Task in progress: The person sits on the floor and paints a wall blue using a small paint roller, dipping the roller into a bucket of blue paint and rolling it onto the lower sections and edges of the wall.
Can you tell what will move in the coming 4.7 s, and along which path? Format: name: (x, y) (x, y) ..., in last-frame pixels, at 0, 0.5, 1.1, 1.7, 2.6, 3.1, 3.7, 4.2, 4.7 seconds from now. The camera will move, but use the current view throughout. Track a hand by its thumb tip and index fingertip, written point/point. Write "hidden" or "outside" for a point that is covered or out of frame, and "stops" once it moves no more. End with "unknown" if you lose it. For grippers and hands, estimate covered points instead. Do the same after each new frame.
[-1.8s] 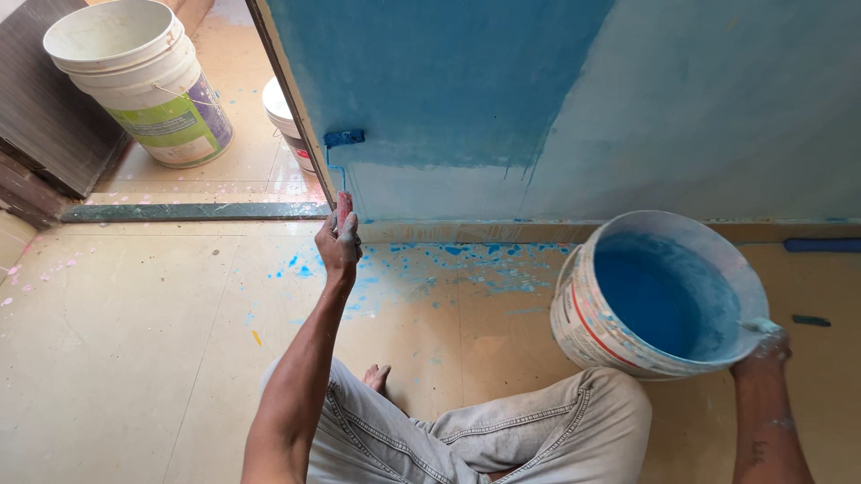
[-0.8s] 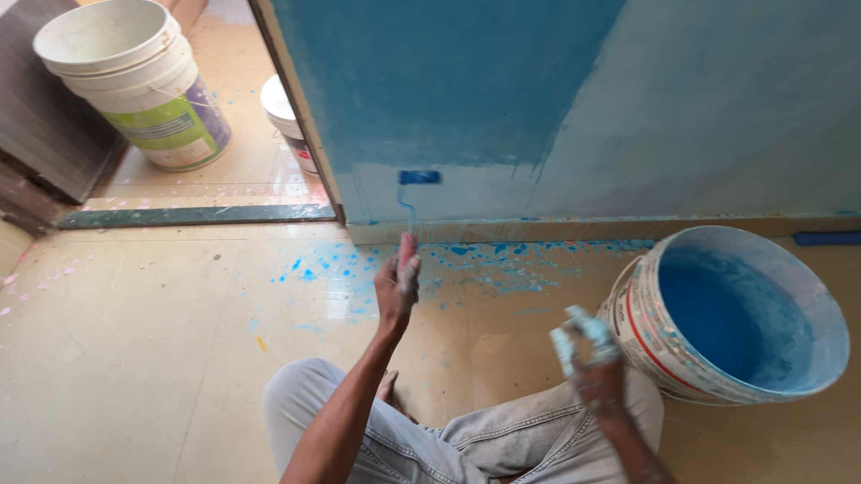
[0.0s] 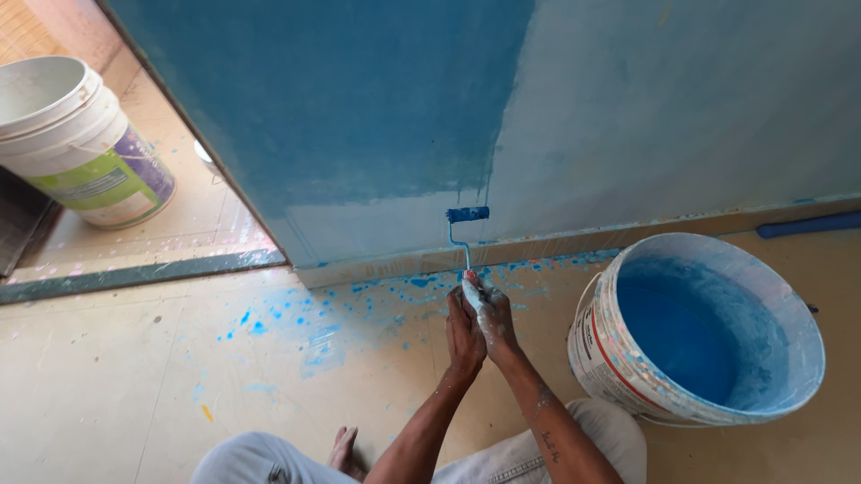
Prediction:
small paint roller with red handle: (463, 245) (469, 219) (470, 222) (467, 234) (467, 214) (466, 212) (466, 213) (464, 222) (461, 222)
left hand: (474, 302)/(463, 284) (480, 272)/(464, 250) (482, 279)/(465, 259) (481, 282)/(463, 264) (479, 271)/(463, 254) (479, 273)/(461, 254) (477, 271)/(462, 254) (477, 278)/(460, 262) (474, 278)/(457, 263)
right hand: (474, 285)/(466, 287) (474, 256)/(467, 258) (475, 262)/(471, 272) (473, 262)/(470, 274) (471, 250)/(466, 258) (471, 249)/(466, 260) (470, 251)/(466, 262) (468, 258)/(463, 258) (465, 258)/(464, 270)

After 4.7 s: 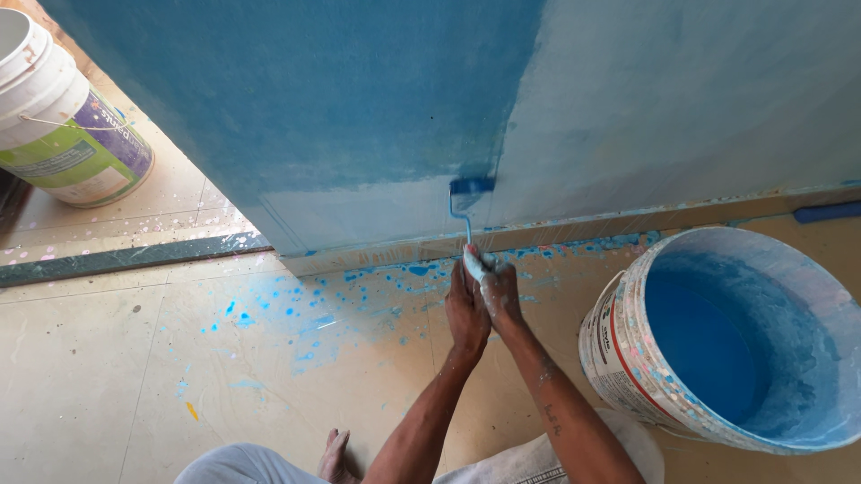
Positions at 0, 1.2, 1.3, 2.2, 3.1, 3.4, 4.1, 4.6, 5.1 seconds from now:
small paint roller with red handle: (465, 218) (512, 242) (578, 256) hidden (810, 337) (784, 326) (769, 316) (723, 294) (680, 272)
white bucket of blue paint: (727, 337) (727, 337) (727, 337) (727, 337) (727, 337) (727, 337) (735, 328) (712, 319) (661, 291)
left hand: (480, 283)/(460, 264) (513, 318)/(496, 285) (552, 336)/(541, 294) (716, 359)/(710, 346) (739, 363)/(769, 344) (720, 350)/(739, 329) (716, 365)/(723, 328) (685, 345)/(669, 316) (647, 330)/(629, 294)
right hand: (470, 260)/(469, 273) (506, 288)/(496, 295) (556, 308)/(541, 305) (545, 393)/(532, 377) (538, 413)/(532, 399) (542, 411)/(540, 398) (823, 387)/(828, 384) (765, 384)/(775, 387) (622, 330)/(631, 339)

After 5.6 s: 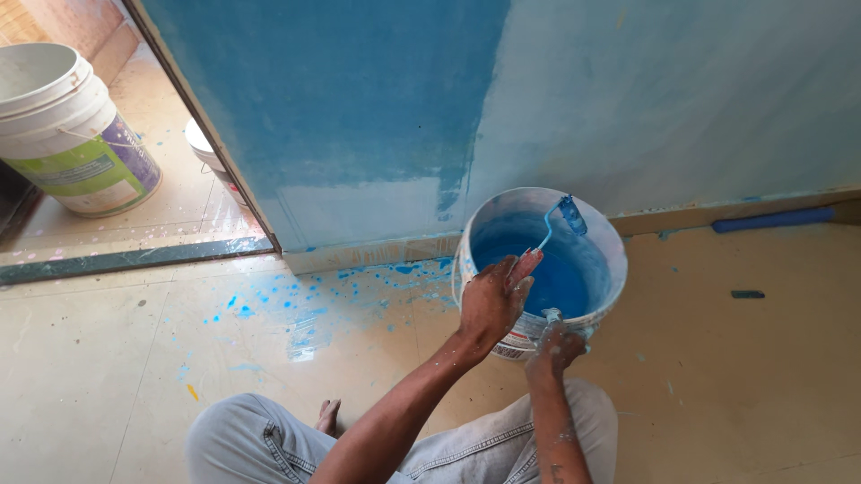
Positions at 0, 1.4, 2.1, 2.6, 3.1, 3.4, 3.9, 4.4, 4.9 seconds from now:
small paint roller with red handle: (549, 234) (473, 249) (424, 238) (427, 226) (425, 254) (431, 257) (436, 252) (441, 224) (442, 215)
white bucket of blue paint: (543, 272) (544, 287) (581, 280) stops
left hand: (529, 283)/(517, 258) (449, 309)/(442, 287) (419, 298)/(412, 282) (433, 277)/(427, 265) (430, 293)/(428, 286) (435, 291)/(433, 287) (442, 284)/(439, 279) (449, 268)/(443, 259) (450, 265)/(435, 251)
right hand: (549, 311)/(560, 320) (619, 265)/(614, 247) (654, 260)/(656, 244) (547, 288)/(546, 279) (431, 280)/(421, 287) (431, 280)/(428, 294) (440, 277)/(436, 283) (447, 255)/(441, 262) (448, 255)/(444, 255)

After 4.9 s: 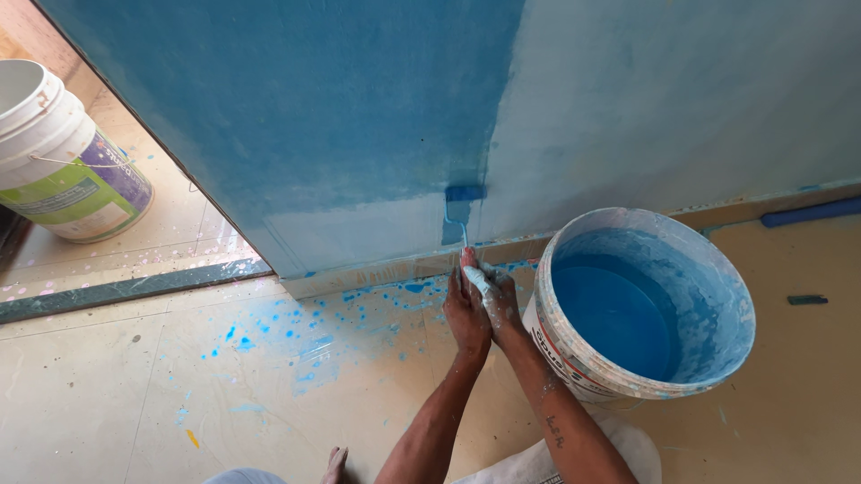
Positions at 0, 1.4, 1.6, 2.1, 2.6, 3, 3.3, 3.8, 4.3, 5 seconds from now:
small paint roller with red handle: (461, 225) (458, 259) (455, 267) (474, 214) (459, 270) (464, 261) (463, 268) (462, 269) (461, 269) (471, 210)
left hand: (474, 281)/(455, 266) (471, 307)/(454, 294) (468, 310)/(454, 297) (488, 277)/(465, 261) (481, 311)/(461, 298) (484, 309)/(468, 293) (480, 312)/(469, 297) (476, 312)/(471, 301) (474, 314)/(468, 302) (485, 277)/(463, 258)
right hand: (471, 270)/(466, 269) (467, 298)/(463, 299) (465, 303)/(461, 301) (484, 264)/(478, 260) (470, 300)/(465, 307) (475, 295)/(470, 297) (472, 300)/(468, 306) (472, 304)/(468, 303) (469, 304)/(466, 310) (480, 259)/(478, 251)

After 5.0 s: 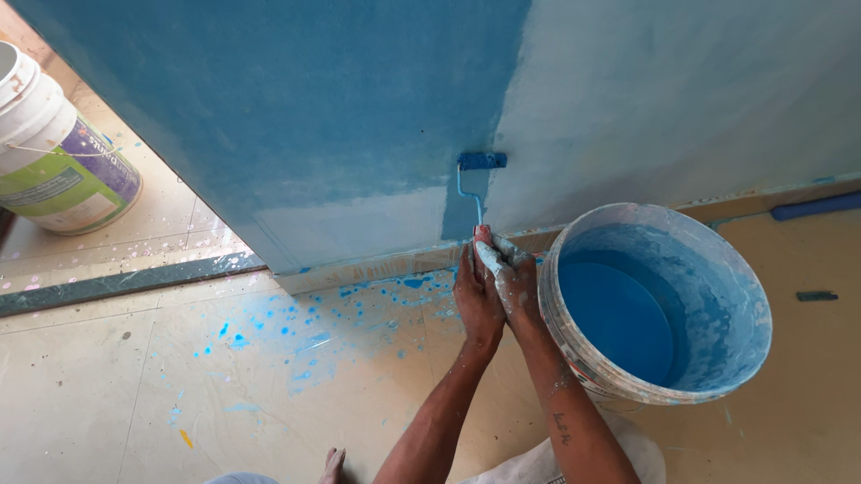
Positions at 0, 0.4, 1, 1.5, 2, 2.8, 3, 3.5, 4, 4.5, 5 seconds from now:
small paint roller with red handle: (475, 198) (449, 244) (401, 219) (430, 214) (382, 219) (383, 212) (443, 201) (329, 225) (419, 224) (385, 236) (333, 246)
left hand: (489, 268)/(466, 248) (457, 295)/(440, 278) (378, 270)/(374, 247) (400, 251)/(397, 233) (351, 264)/(355, 245) (354, 261)/(354, 242) (414, 237)/(407, 223) (303, 277)/(302, 254) (387, 266)/(383, 247) (355, 284)/(354, 264) (314, 299)/(309, 278)
right hand: (485, 250)/(482, 240) (454, 282)/(447, 281) (388, 260)/(372, 253) (399, 247)/(375, 242) (367, 256)/(345, 249) (366, 252)/(347, 246) (422, 236)/(409, 220) (316, 265)/(295, 258) (404, 259)/(384, 250) (373, 274)/(353, 265) (327, 285)/(310, 281)

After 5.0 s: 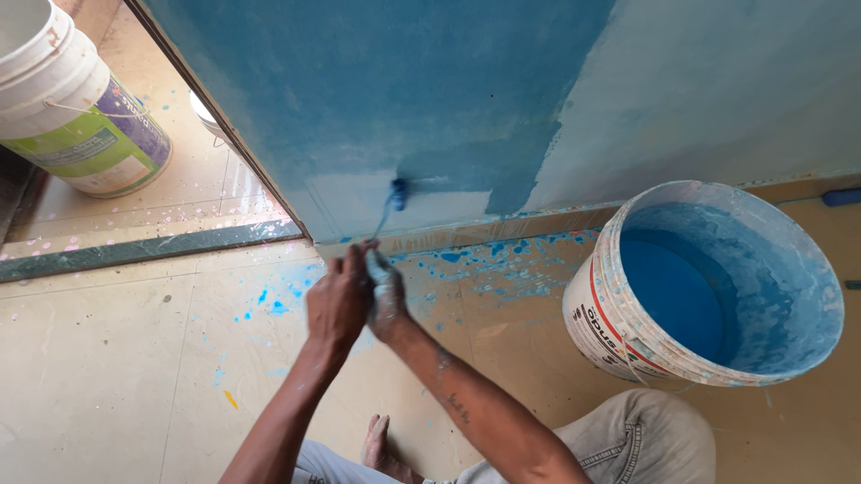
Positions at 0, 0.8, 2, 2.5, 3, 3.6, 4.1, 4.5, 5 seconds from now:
small paint roller with red handle: (386, 212) (415, 211) (392, 213) (478, 211) (447, 219) (397, 226) (410, 229) (463, 221) (408, 230)
left hand: (368, 265)/(364, 244) (393, 255)/(385, 237) (368, 265)/(364, 242) (446, 250)/(442, 234) (418, 260)/(415, 247) (373, 273)/(366, 260) (394, 270)/(388, 258) (436, 262)/(431, 246) (386, 276)/(377, 258)
right hand: (379, 252)/(360, 247) (403, 243)/(387, 237) (380, 249)/(363, 243) (461, 239)/(444, 232) (431, 247)/(413, 242) (383, 253)/(367, 247) (402, 258)/(389, 253) (446, 246)/(434, 241) (391, 257)/(379, 250)

